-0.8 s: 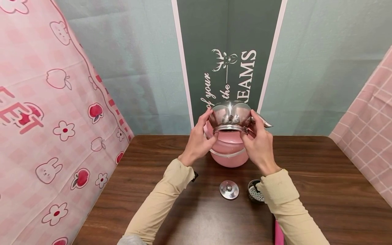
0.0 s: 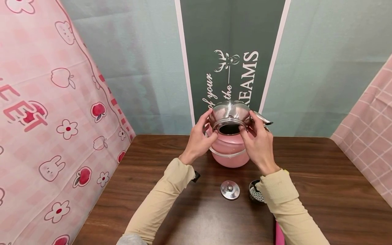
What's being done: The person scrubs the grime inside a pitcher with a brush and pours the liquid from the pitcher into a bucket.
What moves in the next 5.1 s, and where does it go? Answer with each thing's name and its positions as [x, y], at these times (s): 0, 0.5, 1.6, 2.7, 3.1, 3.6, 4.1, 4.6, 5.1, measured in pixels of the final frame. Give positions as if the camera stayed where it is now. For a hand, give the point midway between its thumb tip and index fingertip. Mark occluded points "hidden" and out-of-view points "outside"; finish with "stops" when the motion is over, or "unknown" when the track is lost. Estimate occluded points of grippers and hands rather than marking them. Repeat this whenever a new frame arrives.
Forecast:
stainless steel pitcher: [230, 118] [229, 119] [227, 121] [221, 127] [217, 130] [213, 134] [207, 139] [202, 144] [198, 149]
left hand: [218, 120] [217, 119] [216, 116] [210, 118] [205, 119] [202, 122] [197, 126] [191, 130] [188, 136]
right hand: [251, 119] [250, 119] [248, 118] [242, 121] [238, 123] [233, 126] [227, 131] [220, 135] [215, 139]

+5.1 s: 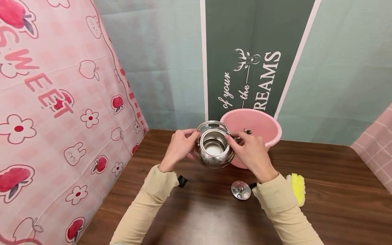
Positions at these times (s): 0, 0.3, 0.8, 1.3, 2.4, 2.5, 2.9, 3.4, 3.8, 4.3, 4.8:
stainless steel pitcher: [214, 146] [212, 150] [208, 154] [204, 158] [200, 167] [200, 168] [202, 173] [204, 177] [205, 179] stops
left hand: [205, 133] [203, 137] [199, 142] [196, 146] [190, 158] [190, 159] [192, 165] [195, 169] [196, 171] stops
right hand: [232, 138] [230, 140] [225, 143] [221, 147] [216, 157] [216, 158] [218, 164] [220, 168] stops

